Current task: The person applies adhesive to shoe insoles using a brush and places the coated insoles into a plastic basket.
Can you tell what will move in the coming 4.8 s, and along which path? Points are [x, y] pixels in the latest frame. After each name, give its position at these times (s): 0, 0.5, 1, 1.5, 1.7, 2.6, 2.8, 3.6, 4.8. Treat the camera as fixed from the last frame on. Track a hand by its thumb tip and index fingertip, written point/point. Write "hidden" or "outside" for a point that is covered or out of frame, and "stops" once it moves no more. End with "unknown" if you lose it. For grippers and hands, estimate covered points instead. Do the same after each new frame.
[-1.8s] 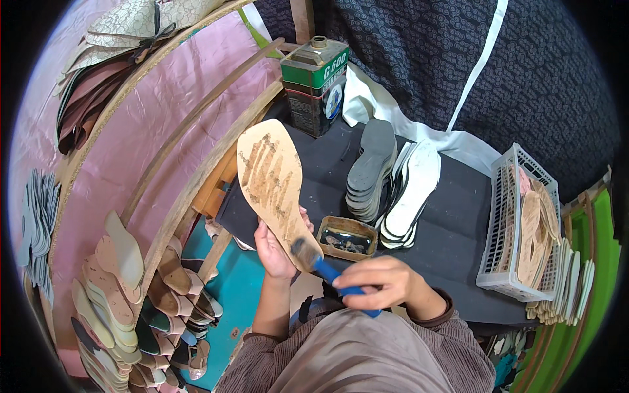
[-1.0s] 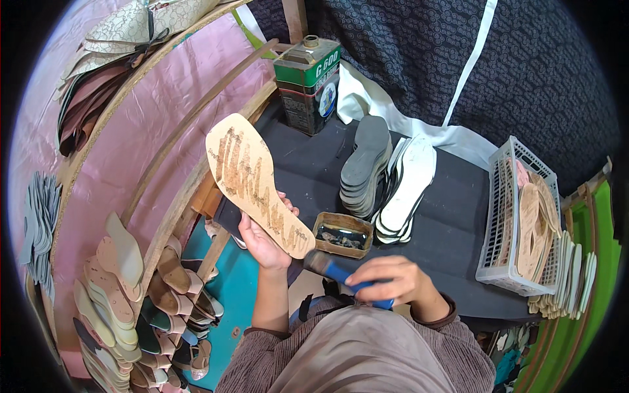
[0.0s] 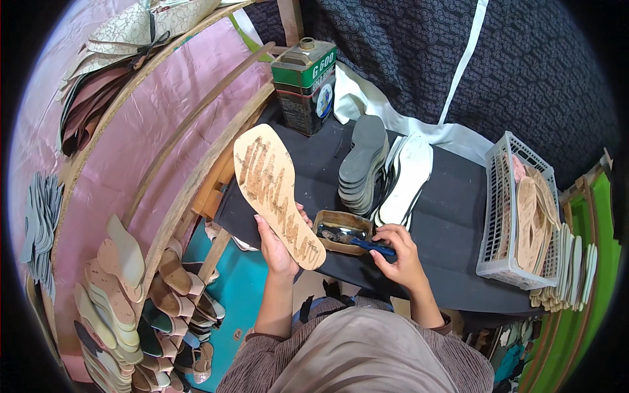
blue-handled glue brush: [371, 247] [360, 240] stops
tan insole: [274, 196] [303, 202] [372, 214] [536, 235] [570, 230] [541, 247] [551, 253] [551, 253] hidden
pink printed insole with grey back: hidden hidden [561, 261] [561, 261] [561, 261] [561, 261] [561, 261] [568, 259] [301, 268]
left hand: [253, 215]/[284, 197] [286, 232]/[309, 200] [363, 257]/[375, 215] [470, 283]/[475, 284] [484, 286]/[487, 291] [492, 282]/[493, 285] [490, 281]/[492, 284] [506, 288]/[507, 292] [302, 276]/[294, 256]
right hand: [373, 254]/[376, 240] [354, 280]/[377, 235] [402, 293]/[429, 262] [513, 298]/[535, 285] [548, 272]/[561, 265] [547, 213]/[552, 217] [558, 232]/[564, 230] [566, 282]/[570, 279] [392, 268]/[392, 240]

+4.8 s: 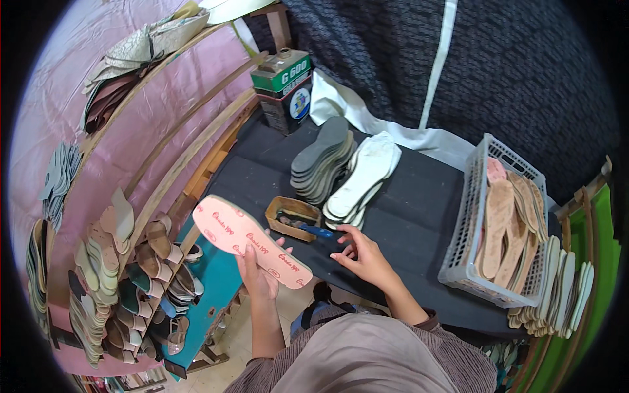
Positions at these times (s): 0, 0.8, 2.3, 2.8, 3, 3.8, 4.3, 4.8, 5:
blue-handled glue brush: [306, 227] [320, 214] [257, 214] [266, 211] [275, 200] [272, 231] [272, 247] [276, 243] [302, 220]
pink printed insole with grey back: [250, 241] [259, 206] [269, 206] [264, 203] [260, 200] [243, 188] [237, 183] [228, 182] [228, 185]
left hand: [246, 245]/[247, 231] [242, 210]/[269, 205] [256, 209]/[263, 197] [240, 207]/[267, 196] [235, 203]/[262, 191] [219, 201]/[243, 180] [217, 194]/[245, 176] [209, 192]/[233, 172] [207, 194]/[230, 173]
right hand: [334, 256]/[339, 230] [319, 221]/[322, 211] [270, 231]/[265, 218] [274, 234]/[268, 224] [277, 230]/[271, 216] [281, 253]/[271, 242] [283, 263]/[276, 252] [289, 255]/[281, 244] [309, 230]/[303, 217]

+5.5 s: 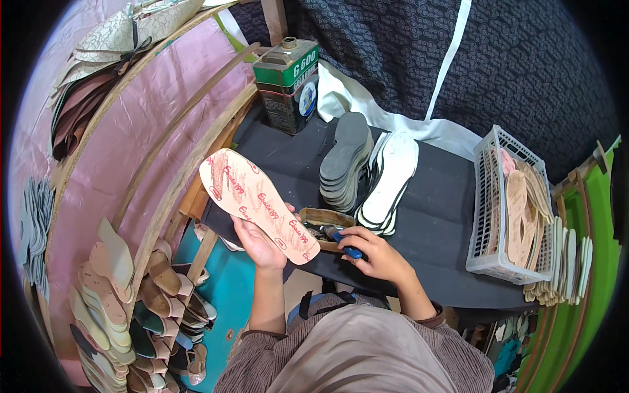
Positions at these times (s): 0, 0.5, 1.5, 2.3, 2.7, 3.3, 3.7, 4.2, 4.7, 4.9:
pink printed insole with grey back: [255, 204] [296, 202] [535, 200] [515, 206] stops
pink printed insole with grey back: hidden hidden [561, 257] [561, 257] [561, 249] [555, 251] [566, 249] [462, 295] [337, 303] [307, 295]
left hand: [230, 216]/[256, 188] [270, 223]/[307, 188] [457, 281]/[464, 259] [450, 281]/[455, 268] [462, 275]/[468, 268] [480, 279]/[485, 277] [476, 279]/[482, 278] [450, 295]/[451, 276] [336, 306]/[329, 281] [305, 300]/[300, 273]
right hand: [348, 258]/[341, 246] [373, 274]/[391, 238] [512, 245]/[538, 225] [507, 237]/[524, 224] [555, 267]/[565, 263] [548, 274]/[557, 272] [565, 283]/[566, 278] [499, 312]/[482, 304] [422, 297]/[415, 274] [389, 275]/[395, 240]

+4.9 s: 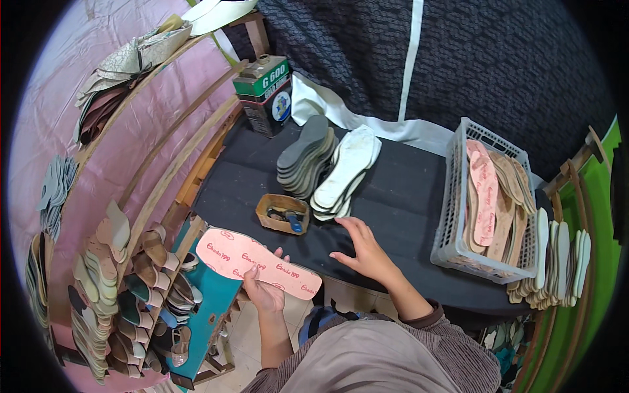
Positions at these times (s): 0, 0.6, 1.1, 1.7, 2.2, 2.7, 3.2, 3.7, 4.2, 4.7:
blue-handled glue brush: [288, 218] [295, 222] [294, 218] [309, 194] [270, 211] [276, 189] [260, 213] [274, 201] [261, 235] [268, 226]
pink printed insole with grey back: [258, 263] [236, 217] [240, 207] [244, 206] [257, 202] [263, 207] [262, 205] [247, 200] [235, 194] [223, 195]
left hand: [253, 266]/[256, 246] [228, 221]/[242, 207] [232, 210]/[247, 198] [219, 209]/[250, 193] [235, 205]/[262, 189] [234, 204]/[267, 190] [236, 205]/[265, 193] [224, 201]/[255, 188] [212, 200]/[239, 182] [199, 200]/[225, 177]
right hand: [336, 255]/[340, 222] [307, 238]/[300, 217] [299, 225]/[292, 214] [305, 204]/[309, 193] [278, 232]/[272, 220] [279, 216]/[274, 205] [273, 229]/[264, 220] [278, 226]/[272, 214] [272, 251]/[263, 240] [274, 249]/[267, 238]

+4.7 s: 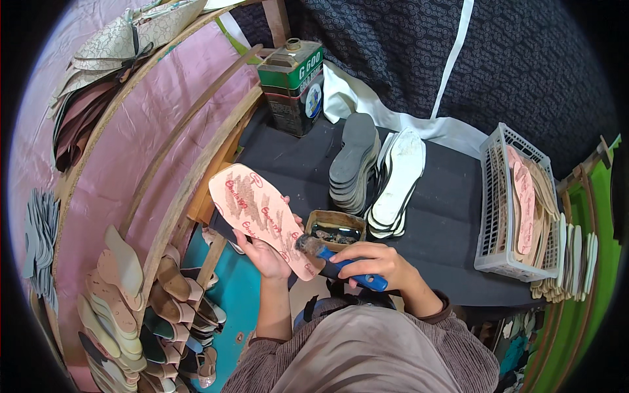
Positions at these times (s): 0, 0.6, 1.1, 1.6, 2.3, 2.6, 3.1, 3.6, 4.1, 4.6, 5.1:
blue-handled glue brush: [339, 260] [344, 273] [370, 243] [352, 239] stops
pink printed insole with grey back: [263, 219] [256, 221] [261, 220] [268, 221] [331, 219] [420, 211] [561, 203] [543, 206] [544, 212] stops
tan insole with white back: [562, 248] [562, 248] [562, 248] [562, 248] [562, 248] [562, 248] [562, 248] [562, 248] [562, 248] [557, 245] [569, 231]
left hand: [232, 228]/[261, 195] [226, 233]/[251, 196] [226, 231]/[250, 194] [234, 228]/[260, 194] [280, 235]/[318, 189] [345, 250]/[363, 213] [434, 280]/[454, 267] [451, 305]/[465, 289] [465, 307]/[475, 293] [484, 300]/[491, 292] [471, 303]/[477, 292]
right hand: [346, 286]/[340, 276] [350, 295]/[344, 286] [372, 255]/[368, 246] [354, 250]/[356, 231] [356, 290]/[377, 238] [427, 284]/[456, 242] [541, 243]/[557, 229] [524, 240]/[533, 223] [543, 260]/[554, 249] [550, 276]/[560, 266] [570, 277]/[569, 266]

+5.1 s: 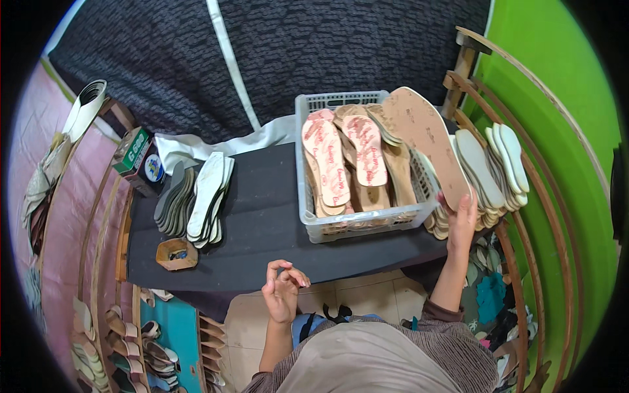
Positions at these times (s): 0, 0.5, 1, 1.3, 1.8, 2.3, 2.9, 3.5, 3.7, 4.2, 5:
blue-handled glue brush: [179, 255] [179, 255] [179, 255] [181, 255] [180, 257] [145, 246] [138, 261] [136, 266] [134, 248] [137, 272] [142, 268]
tan insole with white back: [430, 143] [233, 279] [151, 287] [137, 276] [135, 270] [145, 258] [147, 260] [141, 263] [136, 262] [131, 263] [122, 268]
left hand: [268, 277]/[288, 266] [244, 288]/[244, 259] [151, 291]/[160, 274] [132, 290]/[148, 270] [130, 283]/[150, 267] [139, 272]/[164, 260] [137, 274]/[157, 258] [134, 277]/[150, 260] [131, 274]/[149, 260] [126, 277]/[143, 260] [119, 281]/[132, 261]
right hand: [464, 193]/[459, 181] [294, 279]/[285, 273] [218, 266]/[214, 253] [197, 269]/[187, 251] [190, 258]/[178, 253] [153, 261]/[149, 253] [150, 274]/[142, 268] [147, 278]/[142, 274] [143, 264]/[138, 259] [148, 277]/[144, 273] [152, 281]/[150, 277]

